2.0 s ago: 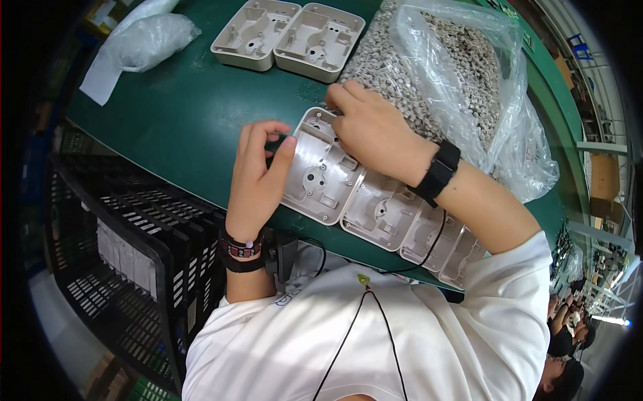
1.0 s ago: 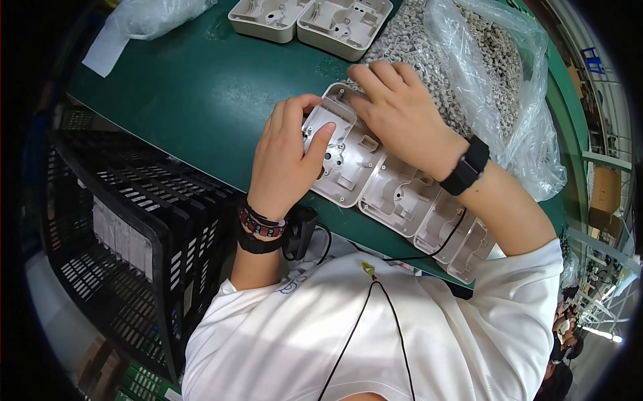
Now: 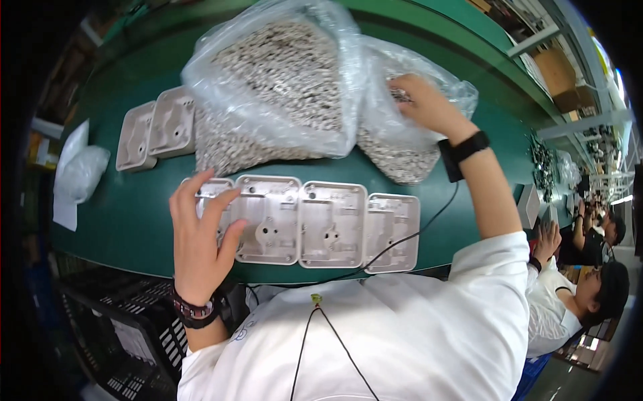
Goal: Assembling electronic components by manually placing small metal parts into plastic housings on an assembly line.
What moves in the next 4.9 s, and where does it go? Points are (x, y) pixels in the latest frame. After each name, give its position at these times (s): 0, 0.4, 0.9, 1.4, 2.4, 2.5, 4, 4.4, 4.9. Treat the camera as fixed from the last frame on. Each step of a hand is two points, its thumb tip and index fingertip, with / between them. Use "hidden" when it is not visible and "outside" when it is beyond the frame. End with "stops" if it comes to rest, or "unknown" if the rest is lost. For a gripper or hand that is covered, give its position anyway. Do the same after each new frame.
beige plastic housing: (211, 219) (211, 219) (211, 219) (211, 219) (196, 221) (197, 222) (314, 213) stops
beige plastic housing: (267, 220) (267, 220) (267, 220) (267, 220) (267, 220) (269, 218) (379, 220) stops
beige plastic housing: (333, 225) (333, 225) (333, 225) (333, 225) (333, 225) (337, 223) (433, 218) stops
beige plastic housing: (392, 233) (392, 233) (392, 233) (392, 233) (394, 231) (394, 231) (466, 199) stops
left hand: (240, 219)/(235, 193) (274, 207)/(278, 191) (293, 203)/(296, 192) (265, 198)/(265, 184) (153, 214)/(158, 228) (159, 216)/(163, 229) (371, 179)/(387, 194) (366, 164)/(385, 201) (405, 247)/(392, 256)
right hand: (402, 102)/(392, 86) (393, 90)/(384, 83) (396, 77)/(391, 71) (414, 58)/(412, 55) (420, 229)/(428, 208) (420, 231)/(427, 209) (372, 227)/(383, 210) (373, 224)/(390, 206) (394, 267)/(399, 242)

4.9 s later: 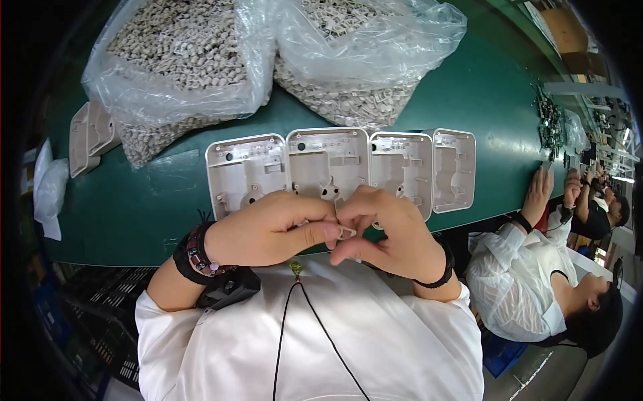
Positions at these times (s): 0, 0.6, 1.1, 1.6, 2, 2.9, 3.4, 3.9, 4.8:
handful of small beige parts: hidden hidden hidden (286, 192) (270, 191) hidden hidden hidden hidden
left hand: (337, 234)/(326, 240) (356, 208)/(358, 191) (348, 215)/(360, 190) (282, 125)/(331, 150) (238, 104)/(311, 147) (288, 196)/(285, 185) (289, 213)/(282, 200) (283, 212)/(279, 201) (265, 212)/(265, 188)
right hand: (333, 253)/(335, 222) (421, 160)/(422, 147) (388, 152)/(383, 145) (324, 179)/(312, 157) (278, 213)/(270, 187) (316, 191)/(307, 171) (315, 148)/(314, 142) (312, 156)/(303, 153) (302, 155)/(291, 150)

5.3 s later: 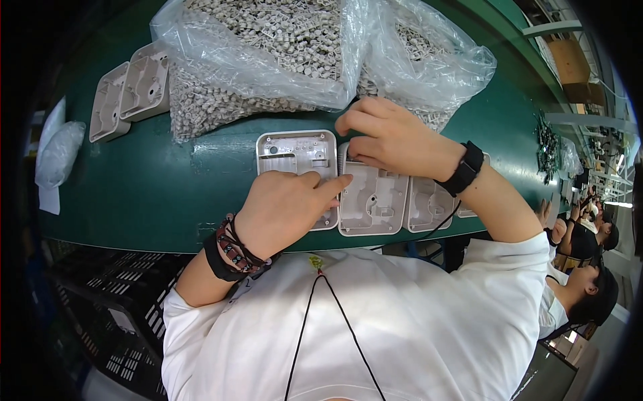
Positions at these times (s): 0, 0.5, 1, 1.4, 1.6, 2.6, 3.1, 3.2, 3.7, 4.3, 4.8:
beige plastic housing: (296, 175) (296, 175) (296, 175) (296, 175) (296, 175) (296, 175) (296, 175) (296, 175) (295, 186) (295, 185) (317, 203)
beige plastic housing: (373, 190) (373, 190) (373, 190) (365, 196) (364, 199) (372, 207) (372, 207) (372, 207) (372, 207) (372, 207) (379, 201)
beige plastic housing: (432, 197) (432, 197) (432, 197) (432, 197) (432, 197) (432, 197) (432, 197) (432, 197) (432, 197) (432, 197) (446, 191)
beige plastic housing: (472, 192) (472, 192) (472, 192) (472, 192) (472, 192) (472, 192) (472, 192) (472, 192) (472, 192) (472, 192) (478, 179)
handful of small beige parts: hidden hidden hidden hidden hidden (266, 209) (234, 195) (232, 193) (247, 210) hidden hidden
left hand: (334, 206)/(341, 181) (366, 206)/(360, 188) (349, 208)/(337, 194) (337, 216)/(322, 209) (335, 218)/(331, 203) (222, 157)/(289, 146) (264, 190)/(251, 170) (262, 191)/(245, 169) (272, 203)/(250, 184) (266, 202)/(250, 189) (280, 215)/(267, 209)
right hand: (365, 156)/(363, 151) (377, 197)/(379, 188) (380, 164)/(374, 155) (361, 166)/(352, 162) (375, 170)/(363, 169) (280, 194)/(265, 183) (290, 174)/(279, 170) (294, 166)/(285, 161) (277, 147)/(274, 141) (401, 223)/(392, 199) (451, 200)/(476, 188)

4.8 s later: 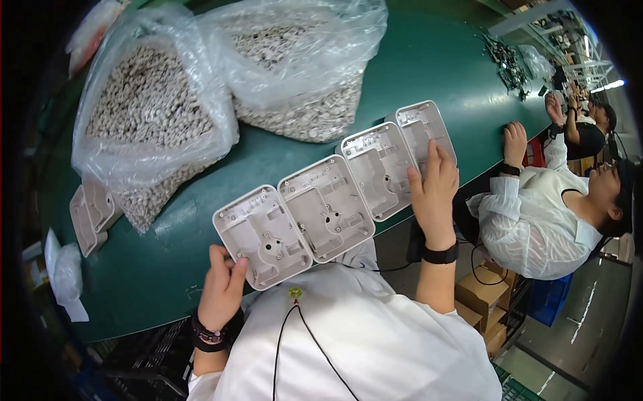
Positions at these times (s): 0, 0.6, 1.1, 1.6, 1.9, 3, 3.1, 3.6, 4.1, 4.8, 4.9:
beige plastic housing: (262, 238) (380, 169) (400, 130) stops
beige plastic housing: (327, 209) (425, 145) (443, 115) stops
beige plastic housing: (380, 171) (451, 119) (466, 97) stops
beige plastic housing: (426, 136) (476, 99) (532, 123) stops
beige plastic housing: (84, 223) (84, 223) (84, 223) (86, 232) (129, 296) (206, 230) (206, 230) (206, 230) (209, 226) (210, 236) (210, 236)
beige plastic housing: (102, 204) (102, 204) (102, 204) (114, 206) (167, 273) (278, 192) (278, 192) (278, 192) (280, 205) (280, 221) (286, 224)
left hand: (241, 259)/(230, 257) (369, 193)/(351, 187) (188, 160)/(182, 163) (99, 212)/(93, 219) (147, 281)/(143, 288) (215, 221)/(244, 213) (230, 232)/(243, 220) (259, 230)/(257, 232) (267, 232)/(259, 228) (244, 246)/(254, 227) (205, 220)/(239, 211)
right hand: (411, 170)/(433, 145) (458, 124)/(468, 107) (379, 197)/(373, 187) (344, 210)/(340, 205) (345, 209)/(341, 204) (256, 248)/(248, 232) (264, 244)/(255, 229) (268, 239)/(249, 227) (295, 178)/(286, 174) (277, 196)/(257, 192) (254, 212)/(229, 204)

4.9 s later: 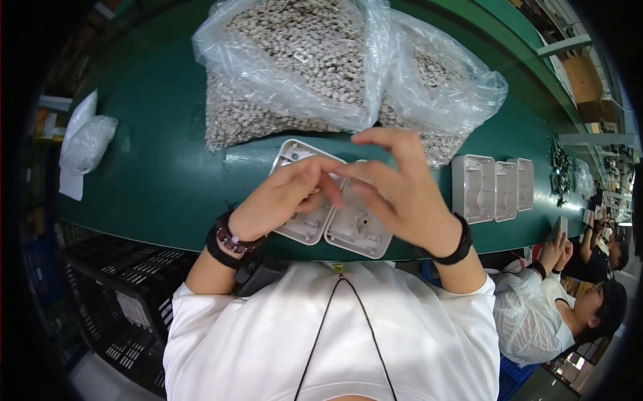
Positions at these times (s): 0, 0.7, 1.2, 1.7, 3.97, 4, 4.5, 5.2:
beige plastic housing: (304, 190) (304, 190) (305, 203) (306, 213) stops
handful of small beige buttons: hidden hidden hidden hidden (359, 110) (370, 126) (343, 192) (320, 210)
small beige button strip: hidden hidden hidden hidden hidden hidden (390, 194) (366, 211)
left hand: (326, 175)/(345, 184) (314, 196)/(319, 190) (282, 189)/(276, 176) (279, 196)/(273, 178) (386, 87)/(373, 135) (394, 105)/(382, 151) (375, 198)/(376, 197) (351, 223)/(353, 201)
right hand: (362, 192)/(352, 174) (331, 204)/(331, 194) (307, 167)/(309, 163) (323, 181)/(315, 169) (442, 184)/(445, 171) (434, 184)/(438, 169) (387, 206)/(398, 188) (375, 224)/(383, 216)

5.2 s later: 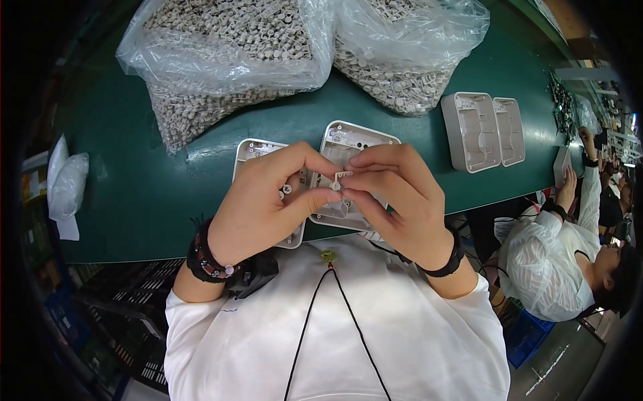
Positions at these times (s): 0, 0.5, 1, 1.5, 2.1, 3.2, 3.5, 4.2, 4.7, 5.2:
beige plastic housing: (269, 192) (273, 196) (282, 193) (295, 194) stops
beige plastic housing: (357, 176) (354, 177) (361, 177) (369, 181) stops
handful of small beige buttons: (286, 189) hidden hidden hidden (264, 188) (255, 183) (253, 182) hidden hidden hidden
small beige button strip: (340, 180) (366, 146) (365, 146) hidden hidden hidden hidden hidden hidden hidden
small beige button strip: hidden hidden hidden hidden hidden (282, 178) (276, 177) (310, 156) (306, 156) hidden
left hand: (326, 198)/(323, 171) (240, 179)/(229, 165) (248, 177)/(239, 168) (242, 167)/(238, 153) (226, 137)/(305, 128) (271, 178)/(279, 183) (285, 192)/(274, 182) (217, 179)/(229, 195) (230, 186)/(235, 198) (240, 184)/(245, 188)
right hand: (354, 193)/(360, 183) (378, 154)/(378, 145) (378, 153)/(377, 148) (396, 154)/(387, 142) (290, 197)/(278, 172) (297, 192)/(292, 175) (293, 195)/(286, 182) (324, 157)/(324, 150) (322, 162)/(321, 159) (330, 169)/(322, 155)

